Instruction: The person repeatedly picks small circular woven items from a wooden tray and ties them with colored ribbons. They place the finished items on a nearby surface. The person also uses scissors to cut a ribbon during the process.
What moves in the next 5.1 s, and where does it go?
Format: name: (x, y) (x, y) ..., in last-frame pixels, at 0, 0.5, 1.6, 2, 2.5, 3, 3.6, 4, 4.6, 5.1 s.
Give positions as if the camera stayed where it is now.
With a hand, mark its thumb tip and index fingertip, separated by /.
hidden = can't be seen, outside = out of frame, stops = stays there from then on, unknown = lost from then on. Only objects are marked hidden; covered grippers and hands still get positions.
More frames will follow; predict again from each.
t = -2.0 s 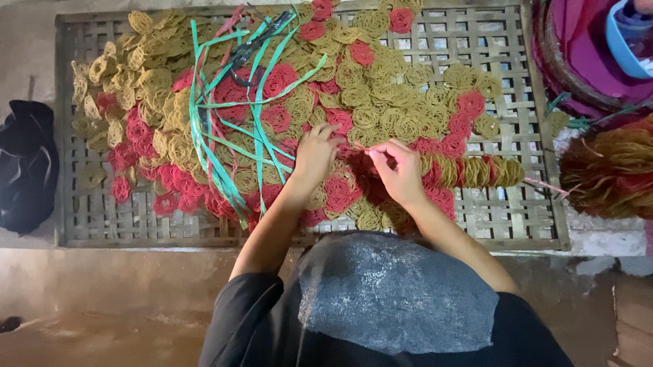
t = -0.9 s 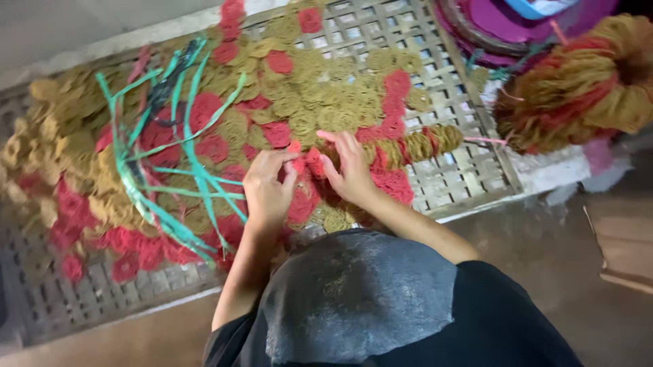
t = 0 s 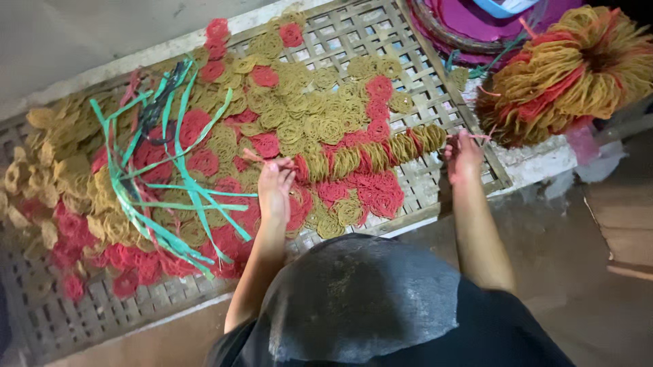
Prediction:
string of red and yellow woven discs: (369, 157) (366, 152) (362, 142) (362, 146) (348, 156) (356, 151) (363, 160) (362, 171) (360, 175) (357, 149)
left hand: (272, 161)/(282, 158) (257, 157)/(266, 153) (360, 133)/(364, 124) (349, 137)/(354, 130) (355, 123)/(362, 120) (339, 133)/(333, 119) (330, 141)/(336, 149) (358, 140)/(363, 138) (358, 140)/(362, 140) (347, 135)/(353, 129)
right hand: (467, 116)/(451, 120) (466, 114)/(461, 105) (373, 117)/(371, 117) (357, 128)/(345, 108) (366, 142)/(361, 137) (370, 156)/(367, 156) (404, 153)/(401, 153) (387, 137)/(384, 141) (373, 139)/(372, 124) (365, 131)/(367, 130)

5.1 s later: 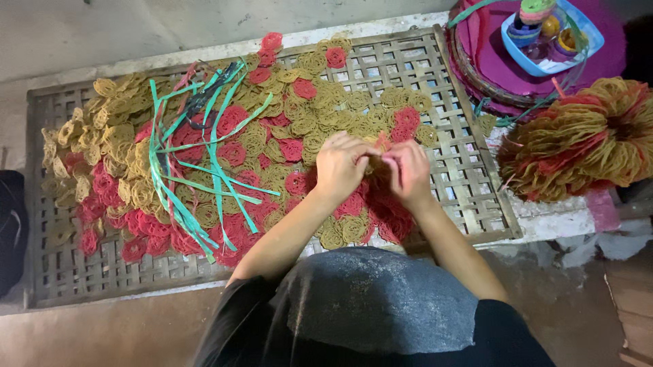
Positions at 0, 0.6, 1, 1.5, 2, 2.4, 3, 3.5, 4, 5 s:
string of red and yellow woven discs: (375, 171) (353, 182) (354, 185) (350, 184) (353, 177) (363, 173) (344, 168) (391, 181) outside outside
left hand: (368, 157)/(374, 152) (355, 163)/(363, 159) (359, 161)/(366, 157) (365, 153)/(371, 147) (339, 147)/(351, 158) (331, 142)/(365, 152) (291, 143)/(320, 143) (366, 169)/(369, 149) (336, 163)/(343, 149) (294, 190)/(299, 179)
right hand: (386, 156)/(388, 155) (369, 175)/(380, 158) (365, 176)/(379, 164) (374, 164)/(378, 164) (386, 195)/(391, 190) (367, 192)/(374, 174) (385, 174)/(393, 145) (430, 183)/(392, 171) outside (582, 162)/outside

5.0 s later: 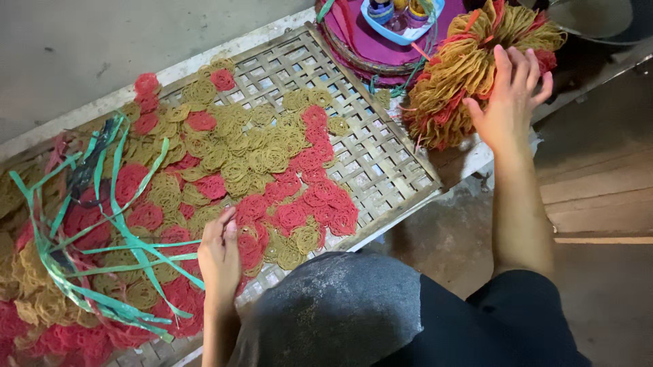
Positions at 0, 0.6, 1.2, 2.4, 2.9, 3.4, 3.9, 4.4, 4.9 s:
string of red and yellow woven discs: (495, 49) (500, 48) (430, 110) stops
pale green ribbon: (129, 204) (129, 204) (129, 204) (102, 201) (164, 200) (177, 231) outside outside outside
left hand: (231, 223)/(231, 209) (212, 255)/(213, 242) (185, 281)/(181, 267) (191, 206)/(154, 190) (127, 211)/(138, 191) (168, 209)/(167, 193) outside (86, 169)/(85, 173) (176, 197)/(183, 194)
right hand: (463, 105)/(500, 55) (471, 96)/(508, 45) (407, 152)/(430, 124) (176, 138)/(177, 136) (285, 186)/(285, 189) (272, 225)/(274, 229) (260, 228)/(244, 217) (286, 199)/(278, 194) (223, 188)/(205, 193)

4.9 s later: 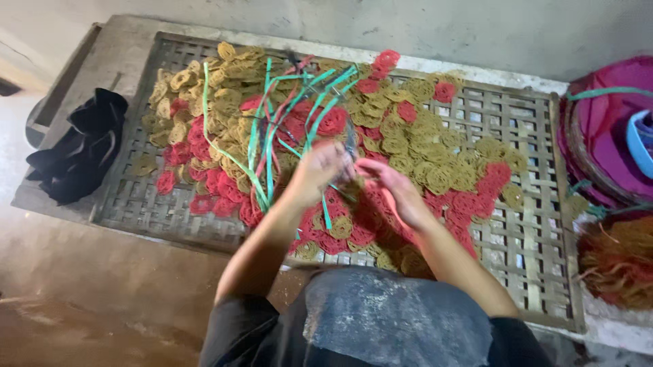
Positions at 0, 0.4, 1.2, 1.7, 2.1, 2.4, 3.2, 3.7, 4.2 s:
thin black ribbon: (350, 138) (389, 181) (240, 181) (215, 187) stops
wide black ribbon: (291, 97) (291, 97) (291, 97) (285, 106) (291, 24) (330, 2) (447, 198) (448, 210) (456, 208)
left hand: (347, 156)/(352, 158) (344, 235)/(346, 239) (167, 133)/(155, 125) (321, 92)/(325, 89) (288, 28)/(294, 30) (320, 4)/(324, 5) (414, 209)/(413, 212) (439, 198)/(436, 175) (436, 189)/(436, 176)
right hand: (383, 176)/(363, 169) (421, 141)/(407, 154) (424, 158)/(417, 154) (424, 187)/(416, 183) (426, 192)/(418, 189) (418, 155)/(410, 148) (445, 181)/(436, 176) (427, 198)/(434, 197) (436, 198)/(445, 183)

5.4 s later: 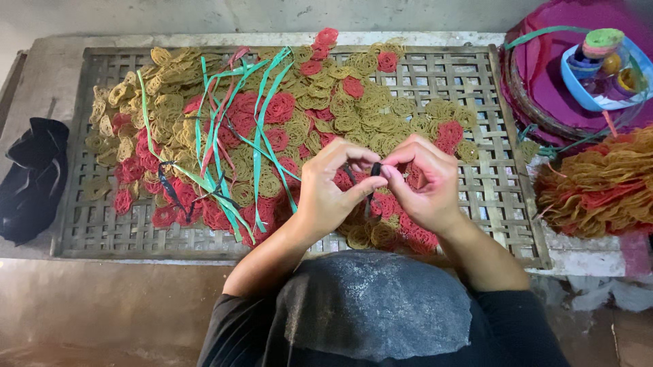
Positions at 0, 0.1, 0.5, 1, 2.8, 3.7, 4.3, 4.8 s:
wide black ribbon: (375, 171) (375, 173) (378, 178) (376, 175) (446, 179) (394, 192) (456, 204) (457, 196)
left hand: (380, 175)/(372, 160) (373, 169)/(371, 161) (377, 177)/(375, 164) (368, 170)/(367, 162) (67, 60)/(56, 53) (395, 216)/(397, 213) (412, 222)/(412, 226) (392, 149)/(397, 140)
right hand: (386, 167)/(388, 166) (386, 169)/(388, 167) (377, 172)/(387, 167) (380, 168)/(385, 167) (536, 121)/(541, 122) (399, 217)/(395, 183) (449, 228)/(452, 226) (485, 207)/(484, 204)

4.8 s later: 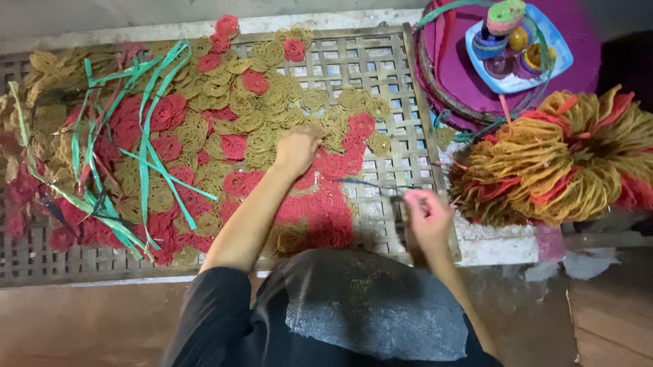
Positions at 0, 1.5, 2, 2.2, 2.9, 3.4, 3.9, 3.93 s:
wide black ribbon: (383, 187) (376, 187) (356, 182) (372, 193) (389, 186) (386, 191) stops
yellow woven disc: (314, 133) (340, 183) (361, 200) (385, 201) hidden hidden hidden hidden
yellow woven disc: hidden hidden hidden hidden (349, 161) (353, 173) (359, 178) (358, 179)
left hand: (320, 141)/(326, 130) (329, 185)/(343, 171) (351, 194)/(360, 189) (361, 191)/(366, 185) (338, 155)/(345, 146) (343, 168)/(352, 160) (349, 176)/(360, 168) (350, 177)/(361, 170)
right hand: (410, 197)/(410, 194) (353, 195)/(354, 191) (376, 203)/(377, 199) (398, 204)/(398, 190) (366, 176)/(367, 177) (364, 181)/(368, 184) stops

